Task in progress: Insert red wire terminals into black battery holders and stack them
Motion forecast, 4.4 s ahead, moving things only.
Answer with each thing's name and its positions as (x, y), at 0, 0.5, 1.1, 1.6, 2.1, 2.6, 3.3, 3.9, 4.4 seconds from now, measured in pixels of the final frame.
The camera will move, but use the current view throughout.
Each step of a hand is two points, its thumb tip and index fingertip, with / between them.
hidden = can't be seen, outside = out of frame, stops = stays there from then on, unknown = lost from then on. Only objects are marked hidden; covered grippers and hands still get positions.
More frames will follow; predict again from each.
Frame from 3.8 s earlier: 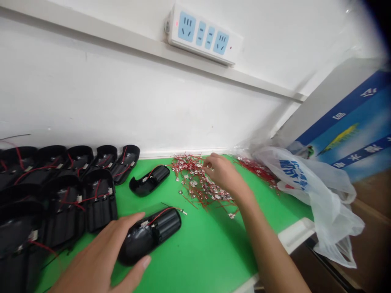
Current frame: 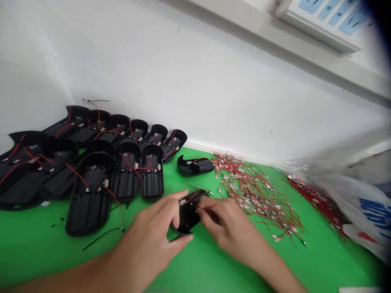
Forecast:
red wire with metal terminal: (206, 208) hidden hidden hidden (202, 213) (189, 221) stops
left hand: (181, 229)/(173, 230) (182, 233)/(175, 238) (184, 232)/(176, 237) (184, 229)/(175, 234) (183, 229)/(172, 231) stops
right hand: (200, 211)/(207, 225) (199, 217)/(199, 229) (203, 220)/(196, 228) (199, 215)/(194, 221) (201, 221)/(195, 209) (200, 232)/(192, 207) (211, 227)/(199, 215) (203, 230)/(195, 213) (207, 229)/(195, 213)

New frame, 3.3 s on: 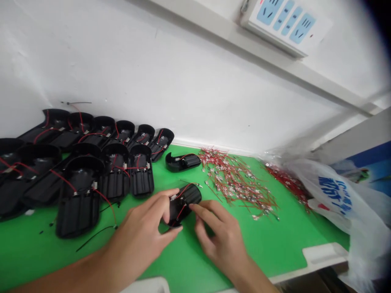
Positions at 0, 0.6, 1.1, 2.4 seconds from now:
black battery holder: (183, 204) (183, 205) (181, 205) (44, 126)
left hand: (174, 220)/(164, 224) (176, 221)/(164, 223) (173, 224)/(163, 224) (179, 266)/(171, 265)
right hand: (198, 216)/(187, 207) (192, 220)/(185, 206) (195, 218)/(184, 205) (166, 146)/(153, 141)

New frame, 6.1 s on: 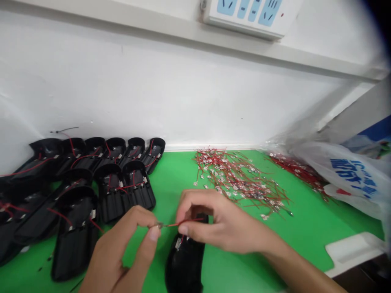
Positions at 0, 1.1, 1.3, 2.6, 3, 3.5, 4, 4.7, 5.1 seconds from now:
black battery holder: (186, 259) (186, 238) (186, 236) (183, 228) (168, 207) (171, 213) (171, 212) stops
red wire with metal terminal: (171, 225) (209, 221) (205, 221) hidden hidden (189, 206) (192, 202) (191, 216) (187, 217)
right hand: (178, 235)/(181, 231) (199, 226)/(199, 232) (196, 228)/(195, 236) (193, 229)/(189, 238) (180, 203)/(179, 210) (183, 210)/(188, 221) (181, 205)/(187, 218) (182, 212)/(184, 221) (183, 214)/(185, 224)

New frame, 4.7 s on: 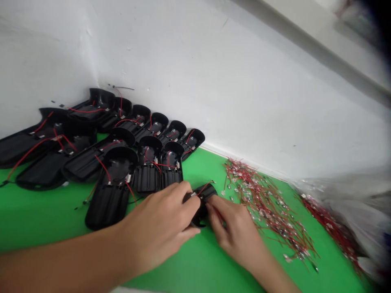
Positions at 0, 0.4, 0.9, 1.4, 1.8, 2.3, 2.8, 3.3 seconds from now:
red wire with metal terminal: (219, 216) (215, 216) (211, 216) (206, 216) (200, 213) (202, 210) (200, 212) (199, 212)
left hand: (193, 230)/(193, 214) (195, 228)/(188, 218) (193, 228)/(188, 217) (189, 226)/(185, 217) (191, 224)/(187, 215) (186, 220)/(186, 216) (187, 222)/(186, 216) (189, 223)/(186, 217)
right hand: (209, 208)/(209, 218) (210, 211)/(208, 221) (210, 209)/(205, 216) (209, 216)/(202, 199) (208, 223)/(204, 199) (219, 209)/(212, 204) (213, 214)/(204, 202) (214, 212)/(205, 205)

